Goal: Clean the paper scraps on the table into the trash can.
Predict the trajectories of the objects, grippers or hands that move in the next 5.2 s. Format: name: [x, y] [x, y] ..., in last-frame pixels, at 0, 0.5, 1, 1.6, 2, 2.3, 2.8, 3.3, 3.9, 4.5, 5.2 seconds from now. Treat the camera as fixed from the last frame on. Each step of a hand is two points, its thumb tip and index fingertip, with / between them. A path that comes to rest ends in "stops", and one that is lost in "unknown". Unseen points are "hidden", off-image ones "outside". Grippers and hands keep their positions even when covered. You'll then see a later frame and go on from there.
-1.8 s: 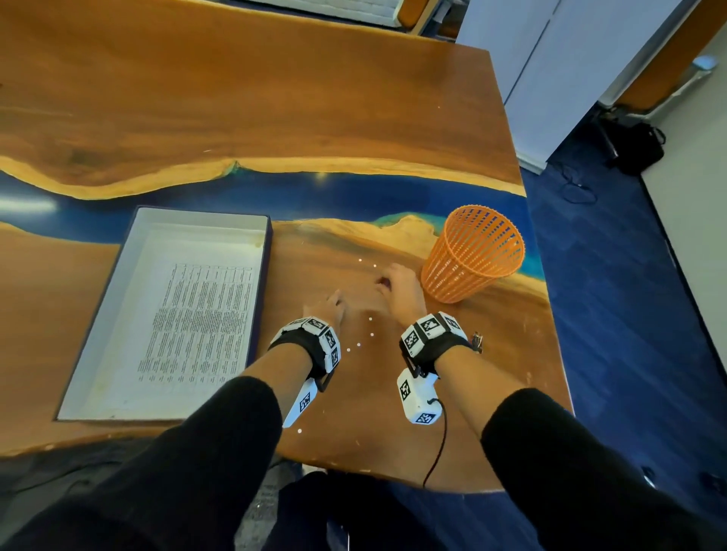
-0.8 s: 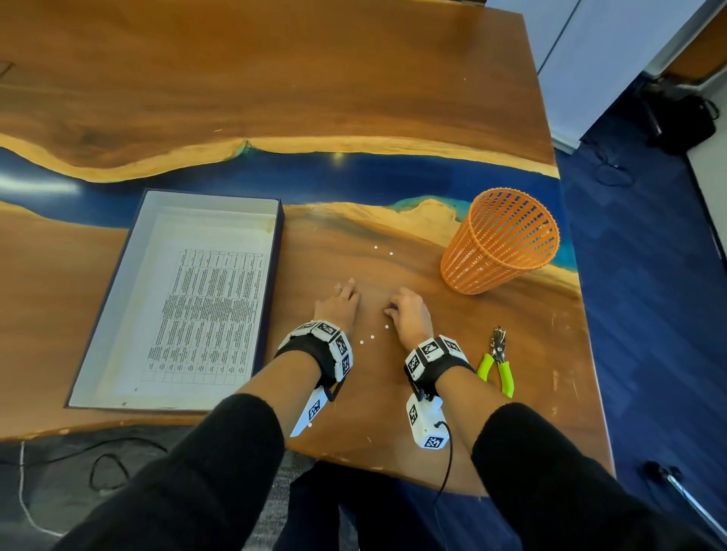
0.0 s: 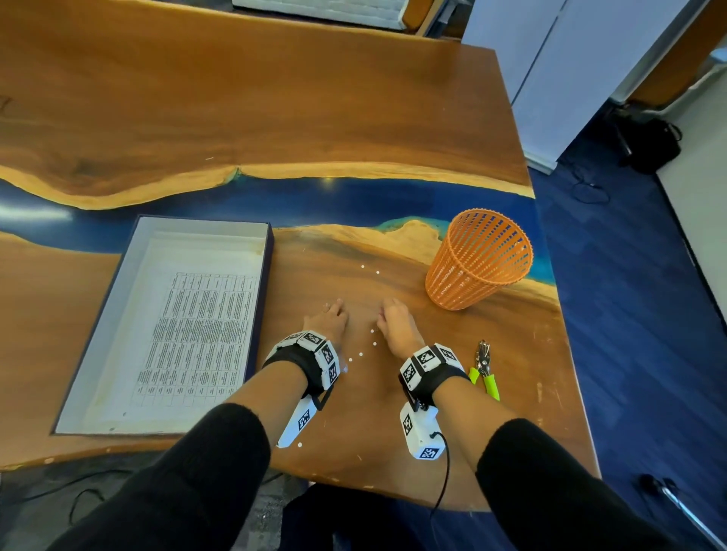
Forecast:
left hand: [342, 372]/[345, 307] [343, 368]/[350, 313] [341, 372]/[351, 316] [341, 380]/[350, 314] [340, 382]/[349, 313] [339, 374]/[348, 316] [353, 362]/[346, 313] [345, 345]/[345, 322] [361, 373]/[362, 323] [358, 376]/[360, 329] [359, 357]/[359, 351]
right hand: [381, 316]/[381, 315] [396, 277]/[395, 278] [378, 322]/[377, 321] [376, 331]/[378, 332] [377, 329]/[377, 332] [378, 322]/[378, 322] [462, 221]/[461, 226] [482, 233]/[485, 243] [380, 345]/[382, 342] stops

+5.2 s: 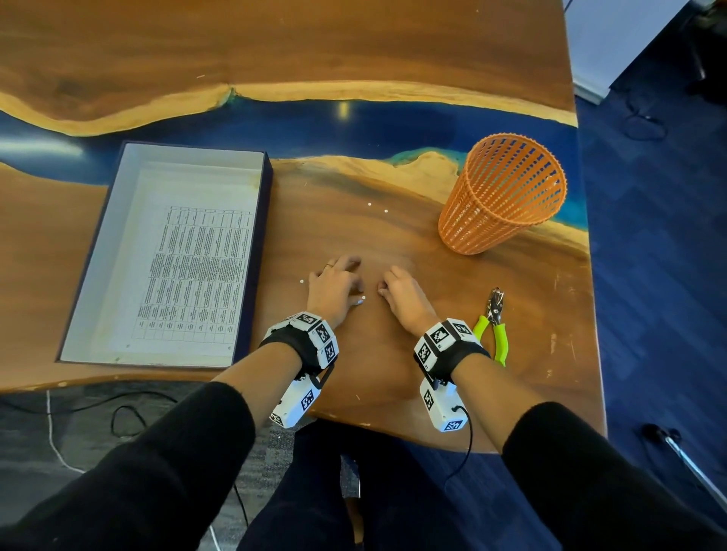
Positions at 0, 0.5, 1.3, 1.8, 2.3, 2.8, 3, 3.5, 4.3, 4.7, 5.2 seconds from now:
left hand: [361, 301]/[361, 294] [362, 300]/[365, 301] [375, 236]/[369, 235] [499, 170]/[498, 171] [499, 172]/[500, 170] [367, 202]/[366, 187] [349, 240]/[348, 206] [350, 253]/[349, 208] [356, 244]/[351, 208] [362, 209]/[366, 197] [369, 205]/[368, 201]
right hand: [381, 291]/[384, 289] [381, 290]/[383, 289] [393, 237]/[394, 237] [524, 182]/[519, 188] [524, 181]/[529, 181] [406, 176]/[403, 175] [397, 202]/[393, 204] [387, 210]/[388, 211] stops

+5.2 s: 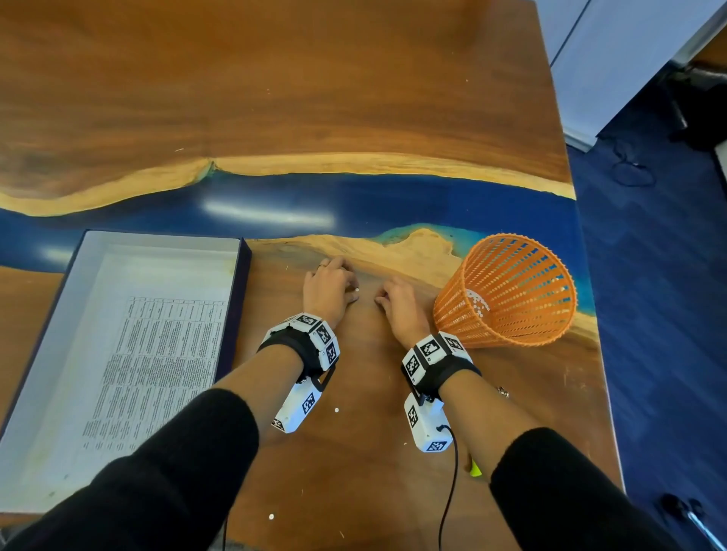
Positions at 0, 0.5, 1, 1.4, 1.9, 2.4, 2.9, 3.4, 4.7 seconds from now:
left hand: [357, 292]/[356, 287] [357, 288]/[358, 285] [356, 283]/[354, 272] [337, 282]/[338, 271] [426, 222]/[423, 217] [510, 274]/[493, 277] [504, 290]/[501, 285] [453, 288]/[443, 292] [278, 418]/[267, 381]
right hand: [380, 296]/[380, 301] [380, 296]/[380, 300] [381, 299]/[382, 302] [382, 294]/[380, 296] [465, 237]/[460, 238] [542, 276]/[536, 287] [535, 297]/[535, 296] [487, 279]/[489, 293] [339, 409]/[346, 413]

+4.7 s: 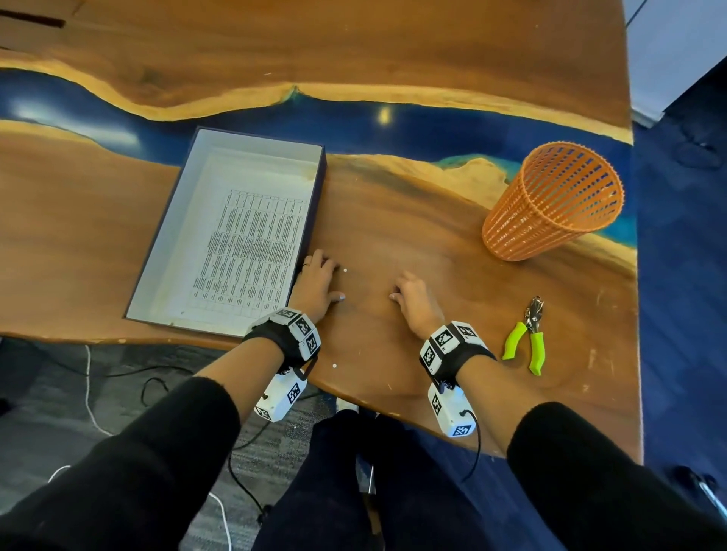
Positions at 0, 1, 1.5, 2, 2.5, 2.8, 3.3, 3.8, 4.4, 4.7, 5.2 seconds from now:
left hand: [343, 295]/[335, 266] [343, 272]/[341, 269] [339, 262]/[340, 251] [497, 145]/[491, 147] [561, 180]/[555, 183] [561, 168]/[550, 173] [354, 284]/[360, 269] [311, 352]/[333, 299] [307, 352]/[334, 300] [308, 351]/[333, 300] [332, 346]/[348, 287]
right hand: [394, 294]/[399, 299] [395, 296]/[398, 297] [408, 265]/[409, 267] [534, 160]/[528, 165] [589, 196]/[579, 195] [591, 178]/[592, 187] [387, 286]/[389, 285] [339, 371]/[337, 367] [341, 366]/[346, 369] [339, 361]/[336, 357] [370, 302]/[369, 298]

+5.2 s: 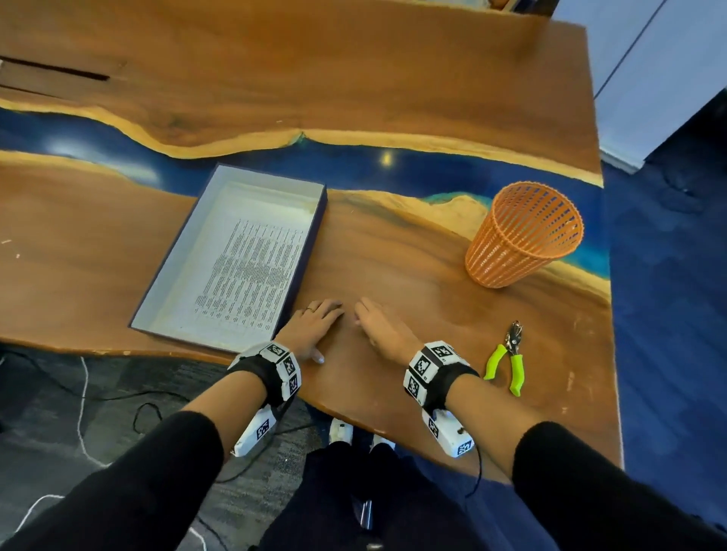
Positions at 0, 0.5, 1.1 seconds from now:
left hand: [323, 362]/[341, 307] [386, 335]/[410, 281] [384, 342]/[405, 290]
right hand: [359, 319]/[359, 316] [534, 207]/[527, 212] [534, 222]/[532, 233]

